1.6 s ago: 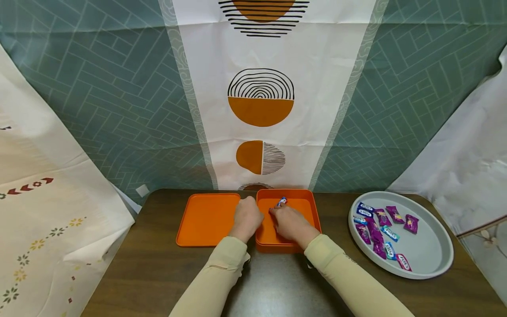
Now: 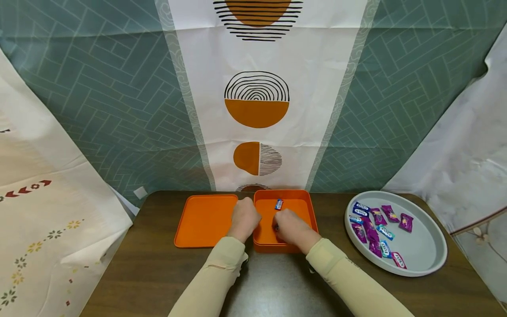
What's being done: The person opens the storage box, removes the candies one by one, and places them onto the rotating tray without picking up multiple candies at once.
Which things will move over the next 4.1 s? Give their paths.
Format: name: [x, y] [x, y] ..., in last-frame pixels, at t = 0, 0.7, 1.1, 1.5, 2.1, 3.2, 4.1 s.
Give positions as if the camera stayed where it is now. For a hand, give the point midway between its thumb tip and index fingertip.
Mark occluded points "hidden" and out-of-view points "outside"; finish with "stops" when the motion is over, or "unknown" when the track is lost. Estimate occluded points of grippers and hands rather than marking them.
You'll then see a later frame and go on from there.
blue and red wrapped candy: hidden [284, 224] [296, 211] [321, 199] [379, 200] hidden [401, 235]
right hand: [274, 232] [282, 227] [291, 214] [315, 201] [373, 203] [397, 230] [341, 197]

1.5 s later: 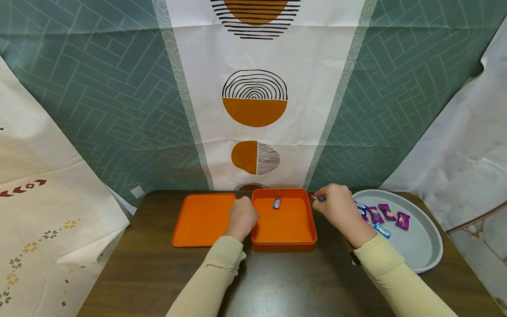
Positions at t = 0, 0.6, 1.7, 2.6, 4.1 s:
blue and red wrapped candy: [318, 198] [376, 199] hidden [398, 233] [398, 233]
right hand: [313, 200] [370, 201] [394, 229] [339, 196] [276, 208]

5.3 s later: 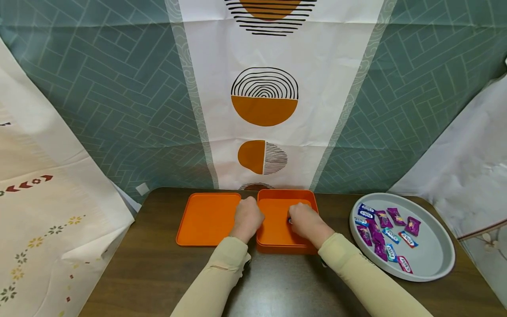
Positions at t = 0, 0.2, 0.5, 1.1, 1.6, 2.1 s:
dark blue wrapped candy: [290, 220] [289, 220] [289, 214] [308, 209] [346, 204] hidden
right hand: [289, 223] [288, 223] [285, 219] [300, 208] [338, 202] unknown

